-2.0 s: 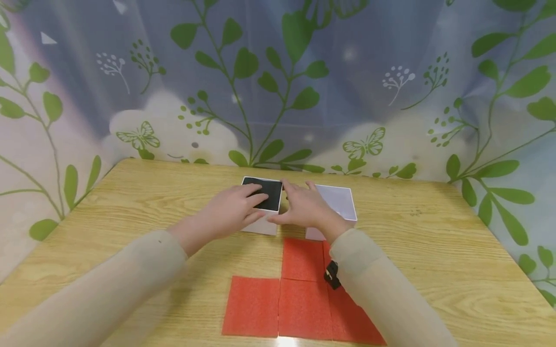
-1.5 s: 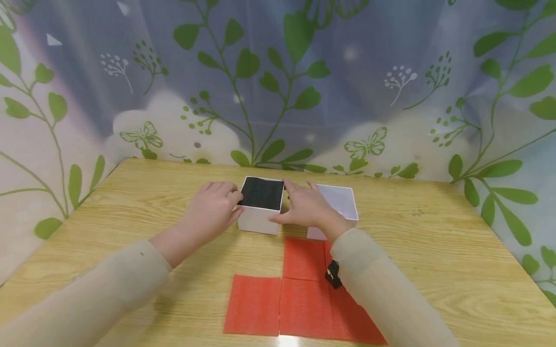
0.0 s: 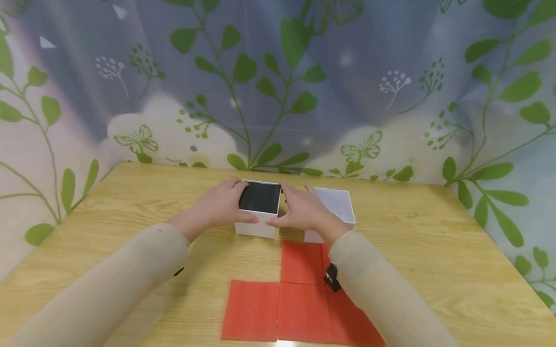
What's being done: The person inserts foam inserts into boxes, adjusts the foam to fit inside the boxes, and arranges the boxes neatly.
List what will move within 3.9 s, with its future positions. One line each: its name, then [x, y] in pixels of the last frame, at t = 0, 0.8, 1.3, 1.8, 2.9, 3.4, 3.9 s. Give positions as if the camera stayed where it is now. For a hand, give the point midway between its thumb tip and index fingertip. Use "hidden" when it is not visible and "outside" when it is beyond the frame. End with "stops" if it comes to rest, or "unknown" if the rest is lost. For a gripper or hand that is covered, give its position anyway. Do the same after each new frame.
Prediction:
left hand: [254, 199] [257, 199] [276, 206] [277, 211] [262, 216] [255, 211] [256, 209]

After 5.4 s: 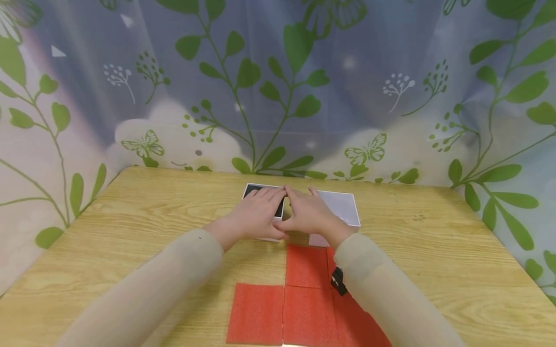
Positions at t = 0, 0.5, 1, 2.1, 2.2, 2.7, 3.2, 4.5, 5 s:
left hand: [288, 211] [282, 218] [280, 223] [250, 213] [251, 212] [255, 207] [257, 204] [249, 210] [249, 212]

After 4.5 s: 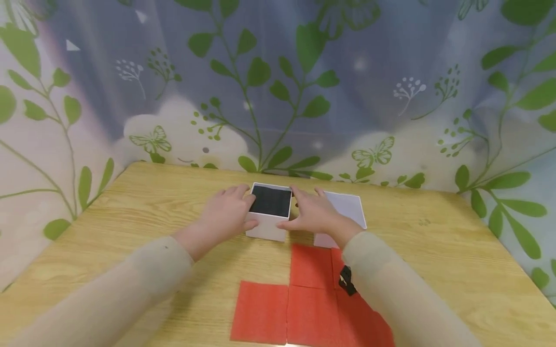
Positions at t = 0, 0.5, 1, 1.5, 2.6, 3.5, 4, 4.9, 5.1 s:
red foam sheet: [338, 262] [338, 262] [338, 262] [338, 262] [338, 262] [338, 262] [338, 262] [358, 268] [358, 268]
left hand: [256, 209] [256, 211] [269, 207] [322, 206] [328, 206] [329, 204] unknown
right hand: [284, 202] [283, 199] [322, 188] [355, 204] [357, 219] [361, 262] [359, 260] [354, 263] [354, 264]

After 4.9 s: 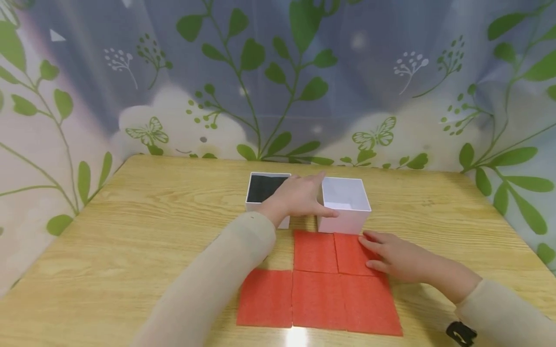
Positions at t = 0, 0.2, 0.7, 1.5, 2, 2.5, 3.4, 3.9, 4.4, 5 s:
red foam sheet: [357, 254] [357, 255] [358, 254] [357, 254] [358, 256] [357, 257] [362, 251] [368, 241] [362, 219] [356, 205]
right hand: [356, 248] [356, 249] [355, 253] [354, 249] [354, 253] [353, 252] [356, 246] [363, 237] [356, 218] [350, 205]

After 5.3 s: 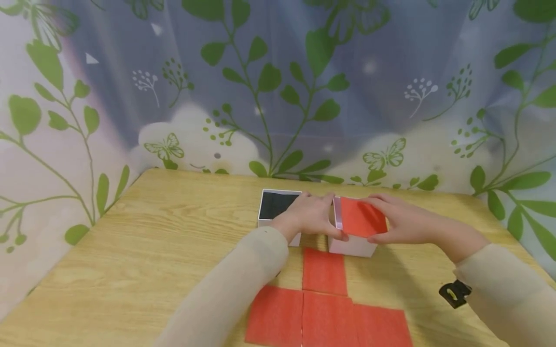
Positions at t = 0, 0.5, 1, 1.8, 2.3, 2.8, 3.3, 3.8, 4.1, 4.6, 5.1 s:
red foam sheet: [363, 218] [357, 212] [357, 215] [357, 215] [357, 215] [357, 216] [355, 215] [353, 214] [356, 210] stops
right hand: [357, 217] [352, 212] [352, 213] [355, 214] [354, 212] [352, 205] [349, 205] [343, 212] [336, 231] stops

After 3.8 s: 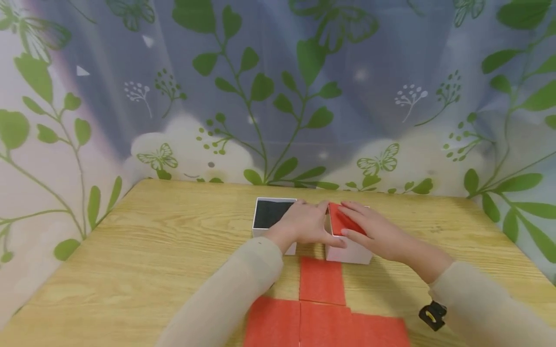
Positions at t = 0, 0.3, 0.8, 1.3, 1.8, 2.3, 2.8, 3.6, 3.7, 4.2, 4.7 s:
right hand: [338, 218] [332, 238] [331, 239] [332, 240] [332, 241] [332, 239] [335, 239] [334, 237] [333, 235] [329, 218] [328, 218]

